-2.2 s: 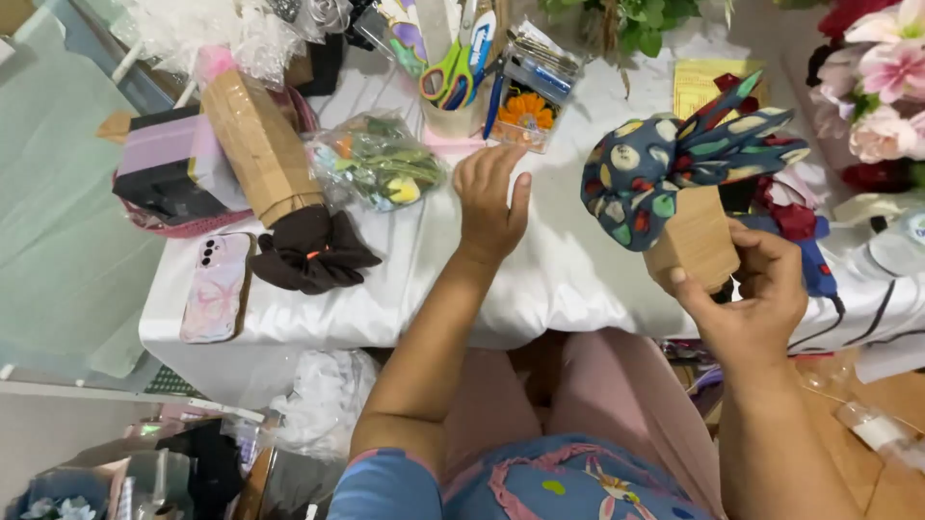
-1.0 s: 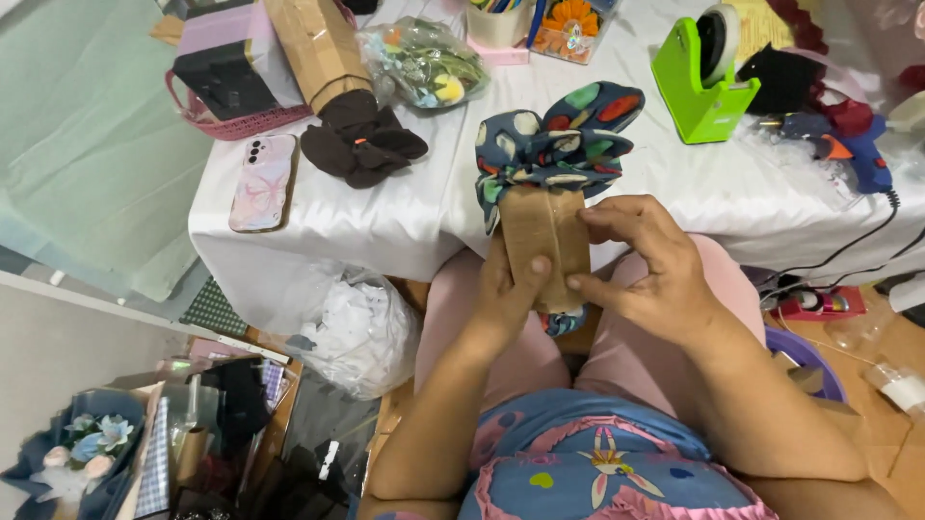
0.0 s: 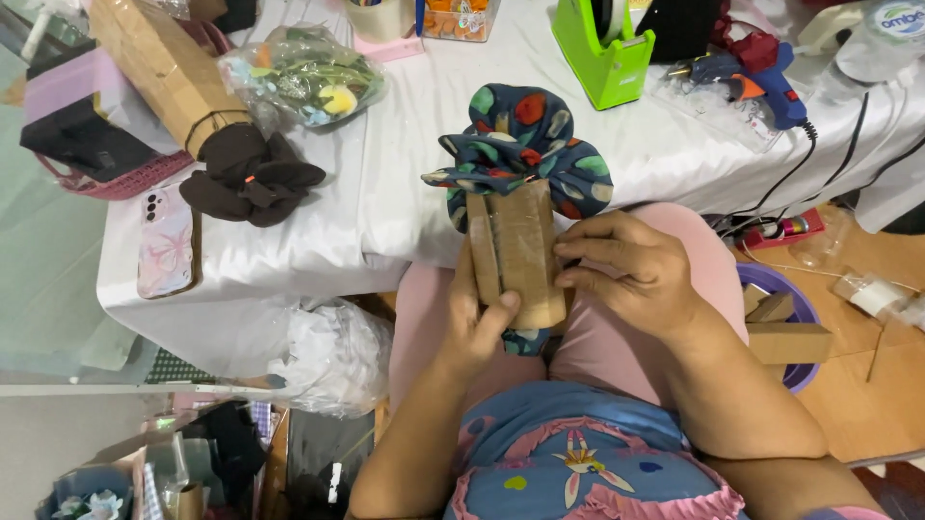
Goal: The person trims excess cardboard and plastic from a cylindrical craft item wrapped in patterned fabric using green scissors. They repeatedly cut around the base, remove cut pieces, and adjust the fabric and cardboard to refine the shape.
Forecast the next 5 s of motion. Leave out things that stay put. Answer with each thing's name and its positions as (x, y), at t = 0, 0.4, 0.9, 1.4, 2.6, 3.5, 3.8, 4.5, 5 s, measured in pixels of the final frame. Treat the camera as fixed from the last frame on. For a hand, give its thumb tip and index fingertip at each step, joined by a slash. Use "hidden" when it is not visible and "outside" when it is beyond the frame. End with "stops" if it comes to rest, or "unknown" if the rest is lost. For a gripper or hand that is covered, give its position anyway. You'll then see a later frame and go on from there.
cardboard tube with blue polka-dot fabric: (513, 214) (526, 207) (540, 204) (531, 202) (552, 196) (562, 204) (561, 206) (575, 202) (569, 197)
left hand: (518, 290)/(483, 219) (523, 285)/(477, 212) (536, 284)/(489, 209) (537, 276)/(468, 205) (544, 278)/(501, 224) (532, 280)/(512, 238) (529, 283)/(508, 240) (552, 291)/(520, 246) (554, 301)/(512, 234)
right hand: (550, 272)/(554, 245) (567, 259)/(564, 247) (586, 251)/(578, 244) (573, 258)/(572, 239) (555, 305)/(586, 205) (561, 308)/(599, 220) (563, 313)/(598, 220) (579, 310)/(624, 212) (583, 311)/(628, 213)

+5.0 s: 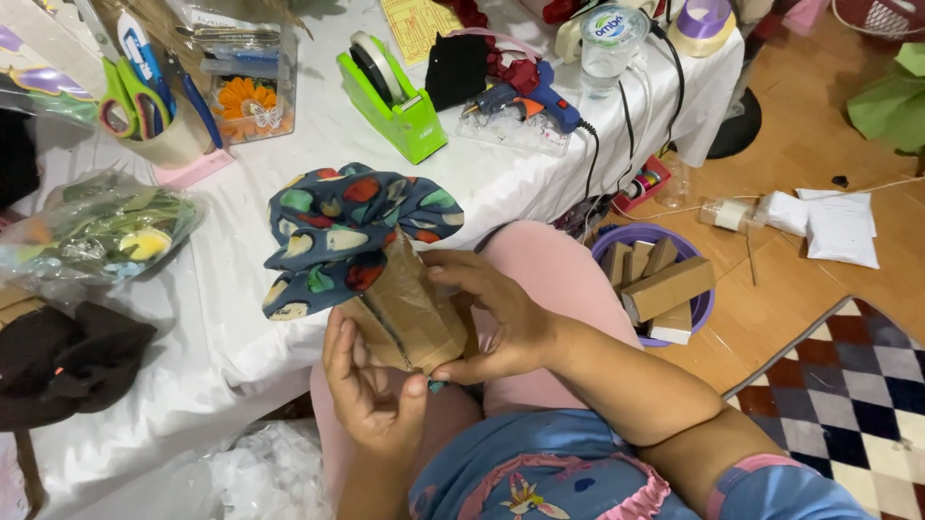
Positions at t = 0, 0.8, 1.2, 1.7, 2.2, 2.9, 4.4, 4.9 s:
cardboard tube with blue polka-dot fabric: (383, 274) (376, 307) (372, 300) (395, 301) (450, 284) (335, 338) hidden (194, 436)
green-handled scissors: (123, 87) (123, 87) (123, 87) (123, 87) (123, 87) (123, 87) (146, 61) (118, 45)
left hand: (411, 377)/(346, 328) (443, 379)/(351, 333) (441, 369)/(327, 331) (440, 358)/(357, 341) (441, 415)/(385, 384) (363, 370)/(320, 326) unknown
right hand: (441, 376)/(434, 275) (447, 381)/(424, 294) (442, 376)/(429, 284) (435, 369)/(447, 286) (499, 304)/(446, 267) (414, 385)/(379, 309) (181, 80)/(183, 78) (153, 81)/(152, 90)

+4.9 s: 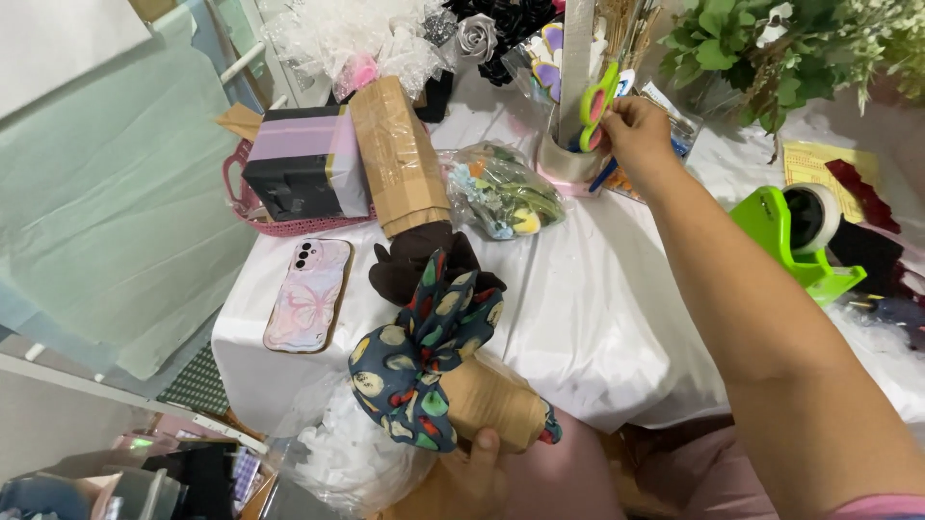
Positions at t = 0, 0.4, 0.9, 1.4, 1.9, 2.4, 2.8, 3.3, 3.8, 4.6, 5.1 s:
cardboard tube with blue polka-dot fabric: (460, 387) (489, 369) (671, 412) (692, 413) (661, 397) (635, 381) (637, 381) (654, 398) (645, 383) (634, 383) (658, 395)
green-handled scissors: (608, 79) (688, 205) (794, 490) outside outside (802, 487) outside outside outside outside outside
left hand: (486, 435)/(436, 385) (494, 417)/(514, 366) (637, 480)/(705, 397) (667, 484)/(702, 385) (631, 461)/(669, 382) (598, 445)/(632, 391) (588, 414)/(615, 377) (623, 431)/(639, 375) (622, 426)/(629, 376) (620, 425)/(616, 378) (644, 440)/(640, 391)
right hand: (606, 114)/(599, 118) (659, 257)/(662, 245) outside/(716, 497) outside outside outside outside outside outside outside outside

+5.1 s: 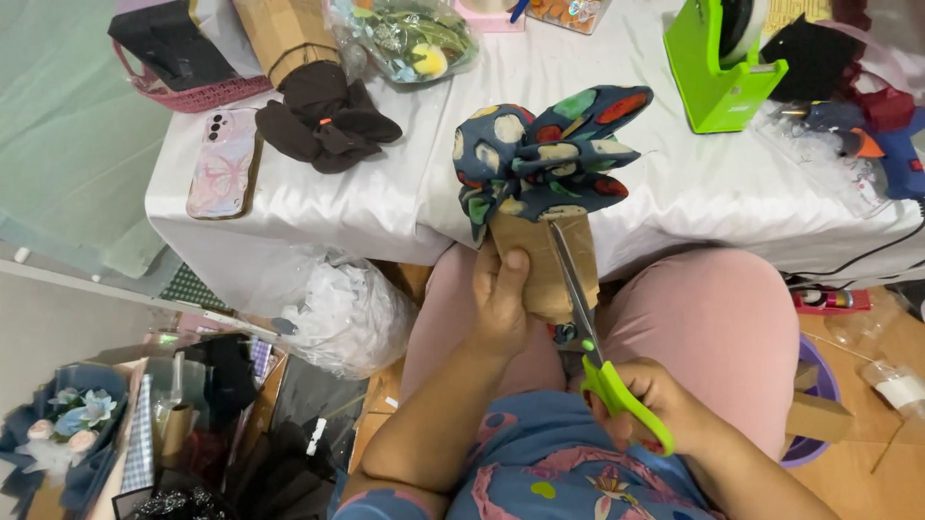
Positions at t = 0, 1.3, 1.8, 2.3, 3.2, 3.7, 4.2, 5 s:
cardboard tube with blue polka-dot fabric: (538, 214) (532, 216) (443, 185) (511, 203) (576, 217) (590, 219) (630, 193) (616, 160)
green-handled scissors: (593, 352) (592, 338) (652, 193) (642, 122) stops
blue printed cardboard piece: hidden hidden hidden hidden hidden hidden (568, 237) (562, 215)
left hand: (516, 254)/(528, 216) (506, 245)/(515, 213) (415, 223)/(447, 191) (483, 223)/(500, 210) (551, 250)/(557, 199) (573, 272)/(555, 231) (521, 245)/(541, 247) (497, 229)/(513, 217)
right hand: (622, 425)/(610, 423) (591, 409)/(602, 401) (655, 245)/(675, 254) (600, 216)/(612, 170) (589, 272)/(628, 207) (575, 278)/(646, 188) (632, 244)/(675, 169) (605, 227)/(655, 145)

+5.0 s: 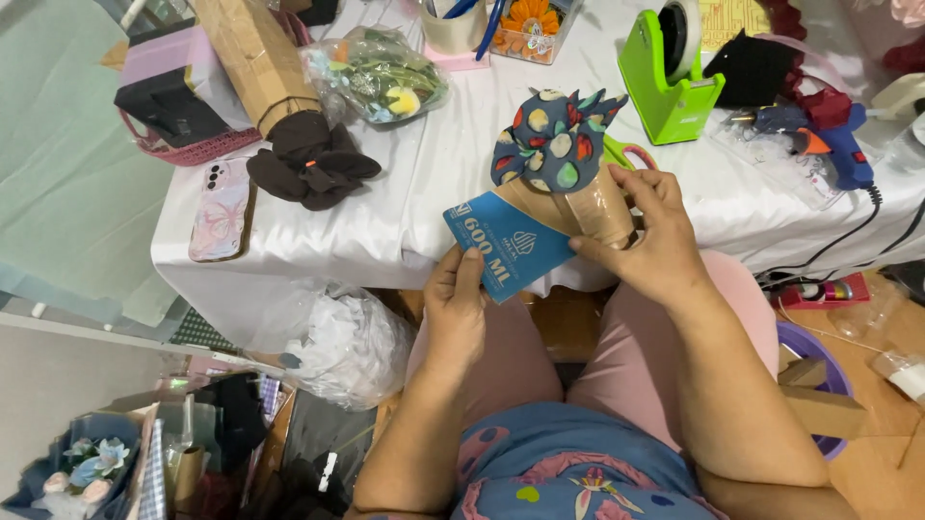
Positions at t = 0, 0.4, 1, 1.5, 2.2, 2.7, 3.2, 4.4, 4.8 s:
cardboard tube with blue polka-dot fabric: (578, 181) (581, 167) (611, 165) (676, 162) (923, 171) (791, 157) (603, 213) (401, 181) (432, 186)
green-handled scissors: (622, 152) (622, 152) (622, 152) (622, 152) (622, 152) (622, 152) (622, 152) (622, 131) (616, 326)
blue printed cardboard piece: (517, 235) (520, 228) (543, 254) (589, 262) (459, 219) (516, 196) stops
left hand: (475, 253)/(489, 240) (469, 253)/(486, 240) (511, 252)/(529, 255) (537, 266)/(559, 303) (419, 235)/(425, 223) (506, 180)/(461, 142) (613, 274)/(579, 219) (417, 244)/(409, 200) (446, 242)/(432, 187)
right hand: (575, 242)/(613, 163) (599, 216)/(609, 165) (617, 192)/(632, 160) (696, 162)/(685, 150) outside (807, 187)/(791, 159) (664, 223)/(614, 192) (633, 170)/(634, 177) (624, 393)/(624, 350)

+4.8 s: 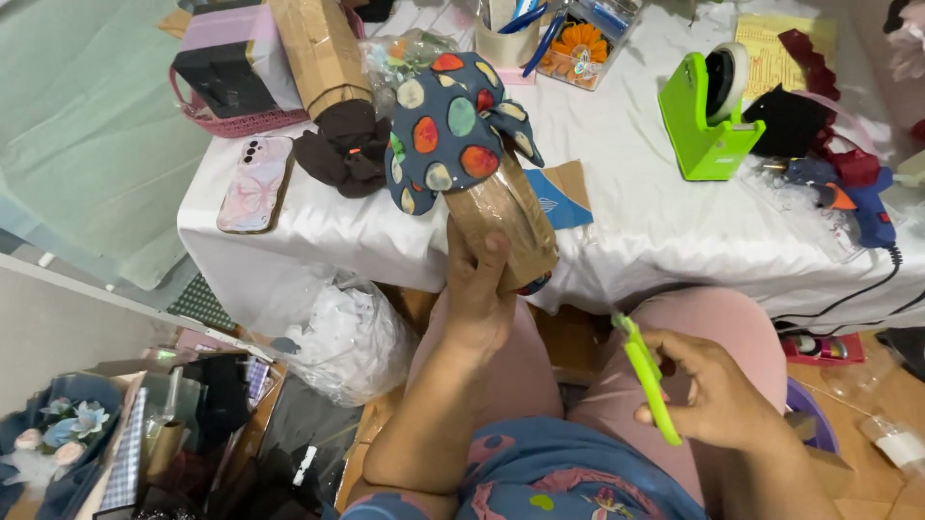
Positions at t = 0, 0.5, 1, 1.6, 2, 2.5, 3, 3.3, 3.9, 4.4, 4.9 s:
cardboard tube with blue polka-dot fabric: (480, 181) (458, 185) (482, 188) (484, 191) (504, 194) (507, 199) (516, 204) (525, 204) (535, 211) stops
green-handled scissors: (634, 344) (617, 352) (612, 349) (592, 340) (589, 339) (588, 335) (589, 327) (591, 323) (593, 323) (598, 322) (597, 311)
left hand: (491, 235)/(475, 184) (473, 244)/(451, 193) (504, 253)/(473, 195) (514, 249)/(467, 190) (525, 248)/(492, 197) (531, 252)/(499, 204) (544, 255)/(504, 200) (549, 256)/(508, 203) (558, 263)/(515, 203) (564, 268)/(520, 210) (564, 254)/(512, 207)
right hand: (633, 412)/(637, 369) (640, 442)/(640, 369) (619, 424)/(618, 378) (608, 411)/(597, 390) (599, 409)/(592, 396) (596, 401)/(590, 393) (596, 393)/(590, 390) (594, 388)/(592, 386) (593, 386)/(595, 387) (597, 381)/(594, 381) (594, 370)/(592, 374)

